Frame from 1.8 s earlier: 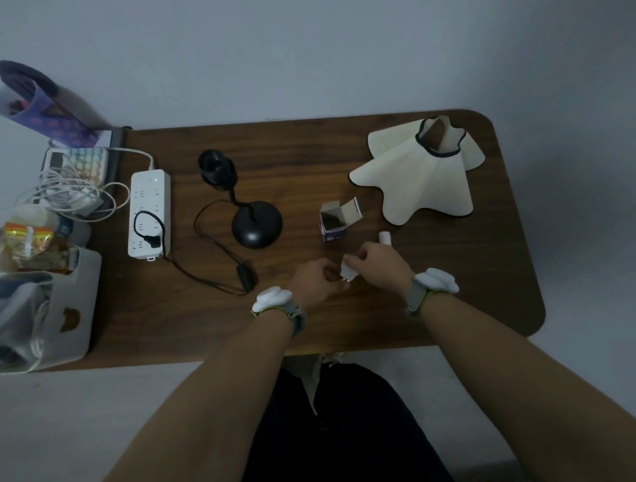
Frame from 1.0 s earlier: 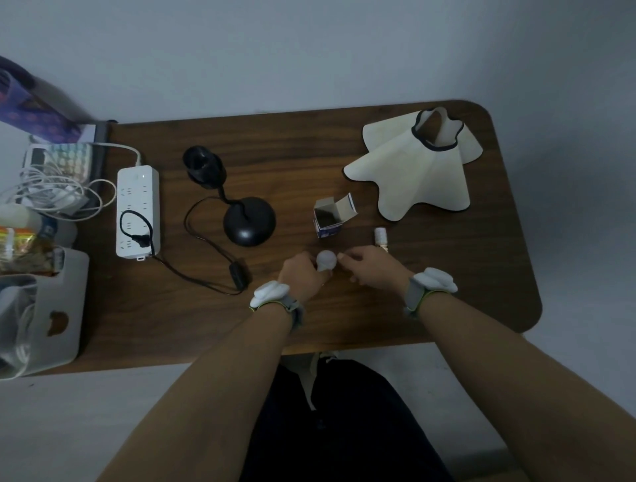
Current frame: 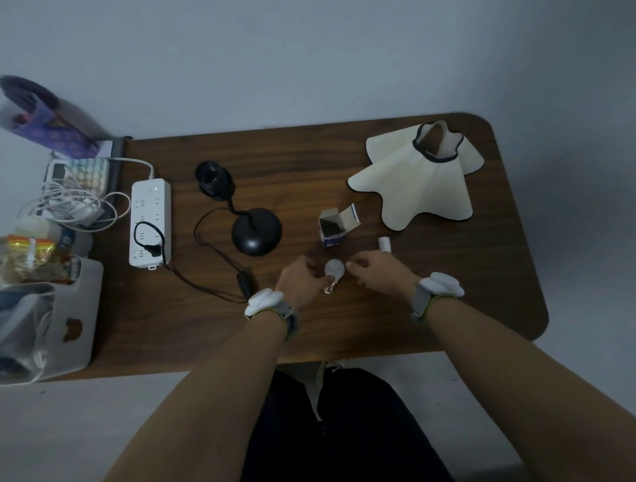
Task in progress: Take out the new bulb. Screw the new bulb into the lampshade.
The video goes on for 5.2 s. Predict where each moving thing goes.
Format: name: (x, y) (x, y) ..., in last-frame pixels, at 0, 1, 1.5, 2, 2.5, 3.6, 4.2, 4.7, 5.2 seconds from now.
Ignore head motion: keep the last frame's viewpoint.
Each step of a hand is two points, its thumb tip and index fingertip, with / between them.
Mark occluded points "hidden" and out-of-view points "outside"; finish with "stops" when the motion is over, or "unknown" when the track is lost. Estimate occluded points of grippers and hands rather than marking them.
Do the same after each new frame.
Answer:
round white light bulb: (334, 271) (358, 256) (370, 261) (366, 258) stops
cream wavy lampshade with black trim: (418, 174) (418, 174) (418, 174) (419, 175) (415, 177) (403, 117) (341, 56) (252, 67) (207, 109)
left hand: (335, 277)/(315, 266) (359, 260)/(349, 270) (385, 237)/(375, 250) (413, 182)/(410, 134) (403, 169)/(396, 145) (380, 68)/(385, 65) (284, 3)/outside (155, 11)/outside (89, 81)/(79, 18)
right hand: (347, 262)/(351, 259) (371, 253)/(371, 245) (398, 219)/(397, 216) (439, 186)/(456, 147) (437, 176)/(453, 159) (437, 95)/(457, 59) (376, 14)/outside (261, 9)/outside (185, 58)/outside

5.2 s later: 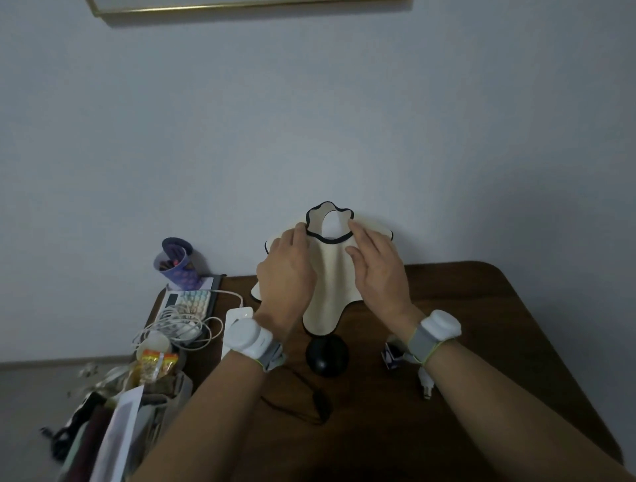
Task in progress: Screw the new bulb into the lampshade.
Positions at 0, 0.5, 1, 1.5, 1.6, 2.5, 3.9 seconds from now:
cream wavy lampshade with black trim: (328, 263) (322, 296) (325, 301) (325, 307) (328, 307) (330, 314) (338, 308)
left hand: (296, 254)/(298, 227) (288, 294)/(290, 266) (291, 303)/(293, 274) (292, 308)/(292, 279) (296, 307)/(296, 279) (317, 296)/(298, 275) (445, 401)/(441, 365)
right hand: (354, 246)/(354, 222) (349, 275)/(348, 250) (350, 282)/(349, 258) (352, 286)/(349, 262) (354, 287)/(351, 264) (355, 292)/(354, 269) (457, 388)/(453, 364)

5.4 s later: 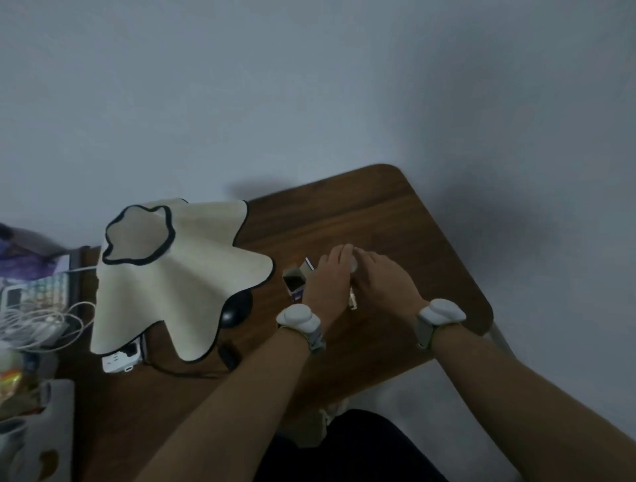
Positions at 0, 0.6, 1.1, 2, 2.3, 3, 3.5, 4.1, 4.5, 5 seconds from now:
round white light bulb: (353, 263) (313, 172) (170, 143) (133, 228) (138, 237) (145, 229) (150, 241) (153, 246) (140, 247) (141, 251)
cream wavy lampshade with black trim: (174, 271) (174, 271) (174, 271) (161, 288) stops
left hand: (347, 277)/(348, 244) (304, 191)/(293, 138) (168, 176)/(132, 117) (98, 241)/(108, 215) (100, 243)/(116, 223) (94, 234)/(111, 225) (94, 227)/(115, 229) (95, 232)/(113, 229) (94, 234)/(114, 232) (93, 237)/(112, 233)
right hand: (350, 273)/(354, 250) (315, 190)/(309, 150) (175, 168)/(163, 120) (133, 244)/(120, 211) (142, 245)/(125, 224) (157, 232)/(123, 217) (159, 233)/(151, 233) (160, 228)/(159, 237) (149, 232)/(153, 234) (133, 236)/(155, 231)

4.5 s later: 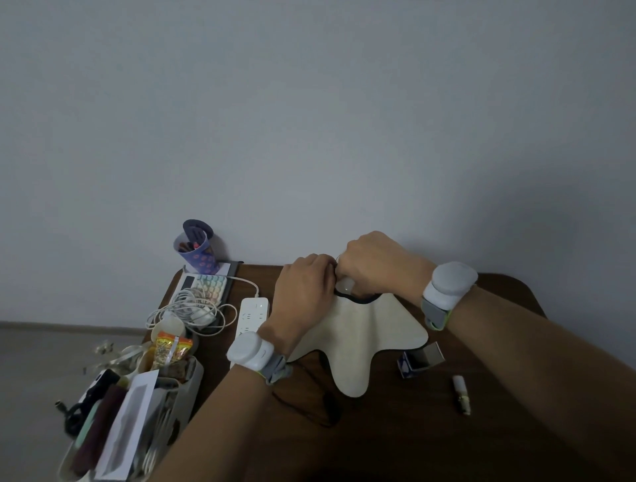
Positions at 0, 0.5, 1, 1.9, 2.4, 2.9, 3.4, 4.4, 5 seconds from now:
right hand: (355, 276)/(358, 279) (341, 275)/(361, 278) (351, 274)/(355, 280) (348, 275)/(357, 277) (351, 271)/(361, 276) (344, 274)/(357, 275) (345, 273)/(359, 276) (355, 272)/(366, 278) (346, 271)/(361, 277)

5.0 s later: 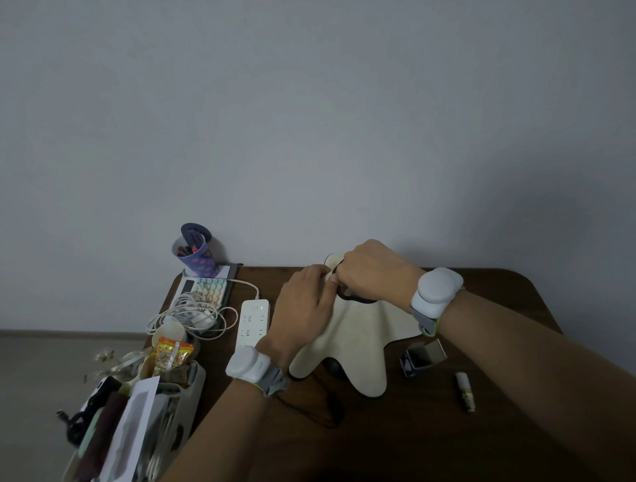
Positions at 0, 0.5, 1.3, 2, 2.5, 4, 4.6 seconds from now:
left hand: (334, 275)/(331, 276) (335, 275)/(331, 278) (327, 278)/(328, 277) (325, 279)/(327, 278) (327, 280)/(327, 277) (320, 295)/(321, 275) (318, 294)/(319, 275)

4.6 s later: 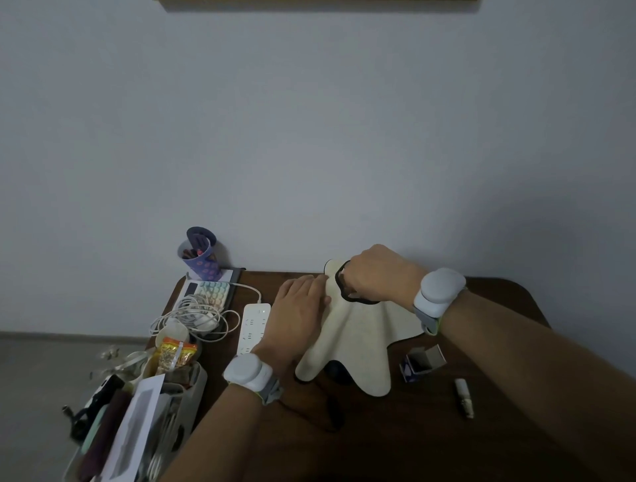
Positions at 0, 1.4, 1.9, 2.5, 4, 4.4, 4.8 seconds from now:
left hand: (323, 296)/(323, 278) (323, 295)/(323, 278) (324, 299)/(324, 283) (330, 313)/(331, 294) (333, 307)/(331, 290) stops
right hand: (360, 276)/(365, 279) (356, 274)/(365, 276) (356, 283)/(366, 282) (363, 291)/(371, 286) (363, 286)/(373, 287) (359, 285)/(370, 282) (355, 286)/(371, 284)

